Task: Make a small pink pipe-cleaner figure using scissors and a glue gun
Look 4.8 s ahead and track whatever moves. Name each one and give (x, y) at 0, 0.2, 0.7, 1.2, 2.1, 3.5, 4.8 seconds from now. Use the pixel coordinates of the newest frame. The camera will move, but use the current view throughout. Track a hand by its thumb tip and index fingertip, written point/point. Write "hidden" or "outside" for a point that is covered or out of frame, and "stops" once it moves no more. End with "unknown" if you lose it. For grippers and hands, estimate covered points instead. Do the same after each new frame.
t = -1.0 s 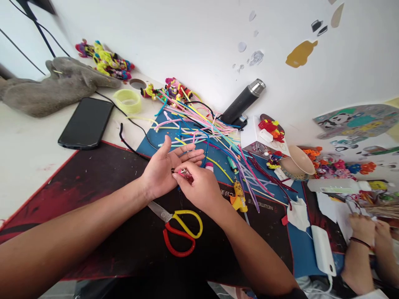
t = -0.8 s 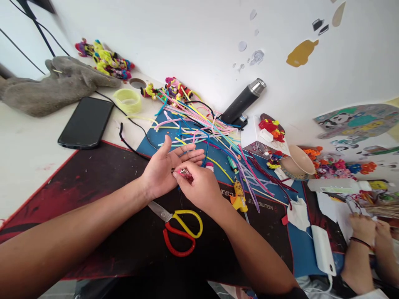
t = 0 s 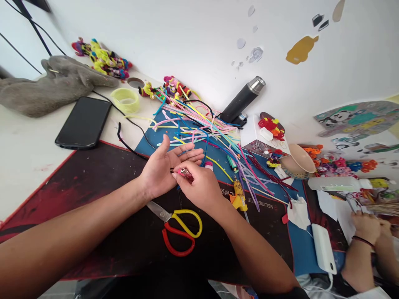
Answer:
red-pink lighter: (186, 174) (185, 175) (193, 172) (193, 172) (197, 173) (193, 171) (187, 167)
right hand: (175, 174)/(173, 171) (174, 174)/(172, 171) (183, 171)/(180, 171) (184, 171)/(180, 170) (187, 171)/(183, 170) stops

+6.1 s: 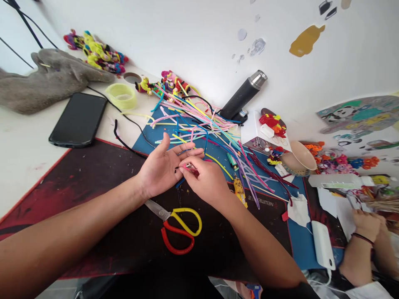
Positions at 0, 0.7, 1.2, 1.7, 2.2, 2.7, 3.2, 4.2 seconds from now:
red-pink lighter: (191, 169) (188, 168) (187, 168) (192, 164) (207, 157) stops
left hand: (168, 131)/(193, 144) (171, 131)/(195, 146) (170, 129)/(193, 147) (170, 130)/(193, 145) (193, 143)/(189, 158) (204, 157)/(190, 162) (203, 159)/(191, 163) (199, 152)/(185, 160)
right hand: (184, 169)/(179, 167) (182, 169)/(179, 169) (181, 169)/(177, 169) (183, 166)/(181, 166) (196, 158)/(194, 159) stops

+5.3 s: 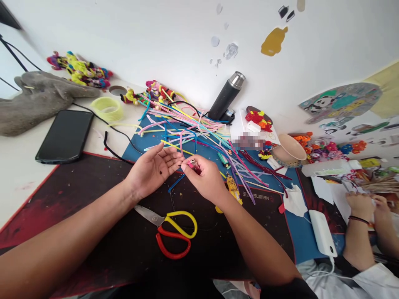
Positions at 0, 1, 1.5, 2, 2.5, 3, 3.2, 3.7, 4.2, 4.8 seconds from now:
red-pink lighter: (194, 165) (195, 164) (182, 174) (177, 175) (176, 176) (179, 177) (179, 177) (179, 178) (187, 175) (205, 175)
left hand: (165, 144)/(175, 149) (188, 160)/(176, 171) (173, 150)/(176, 153) (176, 150)/(180, 155) (177, 151)/(179, 156) (174, 151)/(178, 155) (174, 151)/(177, 155) (174, 152)/(178, 155) (173, 150)/(176, 154) (165, 138)/(164, 144)
right hand: (184, 165)/(183, 166) (185, 164)/(185, 165) (172, 175)/(169, 175) (167, 177)/(165, 176) (166, 178)/(166, 178) (169, 178)/(167, 177) (168, 178)/(167, 177) (168, 179)/(168, 178) (176, 175)/(175, 175) (195, 174)/(194, 175)

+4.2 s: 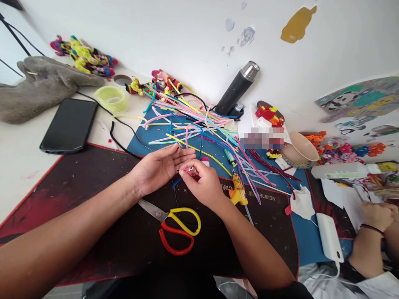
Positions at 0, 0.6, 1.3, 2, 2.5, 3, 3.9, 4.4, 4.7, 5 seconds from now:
red-pink lighter: (193, 172) (210, 172) (216, 171) (216, 180) (215, 185) (216, 183) (213, 181) (212, 183) (217, 171) (218, 158)
left hand: (179, 145)/(182, 149) (171, 132)/(170, 138) (179, 140)/(173, 144) (199, 182)/(195, 186) (197, 186)/(192, 189) (201, 176)/(198, 178) (205, 180)/(203, 181) (203, 182)/(201, 183) (195, 172)/(191, 175) (194, 162)/(188, 164)
right hand: (181, 171)/(180, 171) (201, 171)/(199, 172) (209, 169)/(209, 171) (211, 179)/(209, 179) (211, 185)/(209, 185) (213, 184)/(210, 184) (210, 183)/(206, 182) (209, 185)/(205, 185) (212, 175)/(210, 173) (215, 160)/(215, 161)

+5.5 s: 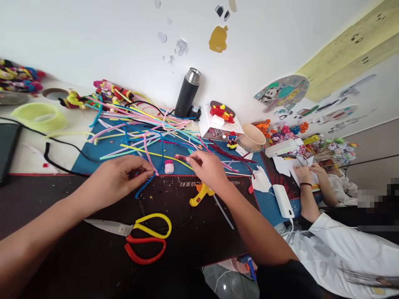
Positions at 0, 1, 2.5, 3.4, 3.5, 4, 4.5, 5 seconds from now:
yellow glue gun: (203, 191) (206, 186) (203, 170) (196, 169) (195, 170) (193, 173) stops
left hand: (152, 171)/(149, 175) (199, 208)/(200, 215) (175, 167)/(171, 168) (164, 157)/(161, 161) (164, 157)/(160, 161) (166, 156)/(163, 160) (166, 158)/(165, 163) (166, 159)/(165, 164)
right hand: (186, 156)/(187, 160) (205, 193)/(202, 202) (198, 176)/(190, 184) (193, 172)/(184, 182) (192, 173)/(186, 186) (189, 175)/(190, 198) (187, 175)/(192, 194) (185, 178)/(193, 194)

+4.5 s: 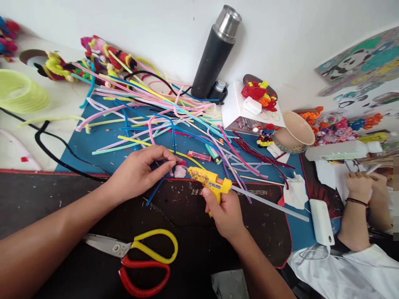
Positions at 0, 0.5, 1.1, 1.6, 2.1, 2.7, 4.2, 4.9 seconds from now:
yellow glue gun: (211, 182) (209, 182) (208, 181) (208, 181) (208, 181) (209, 181) (226, 182) (218, 172)
right hand: (202, 187)/(207, 209) (200, 189)/(209, 210) (200, 188)/(211, 205) (200, 188)/(208, 204) (200, 188)/(211, 204) (201, 188)/(213, 206) (220, 191)/(218, 197) (202, 204)/(201, 209)

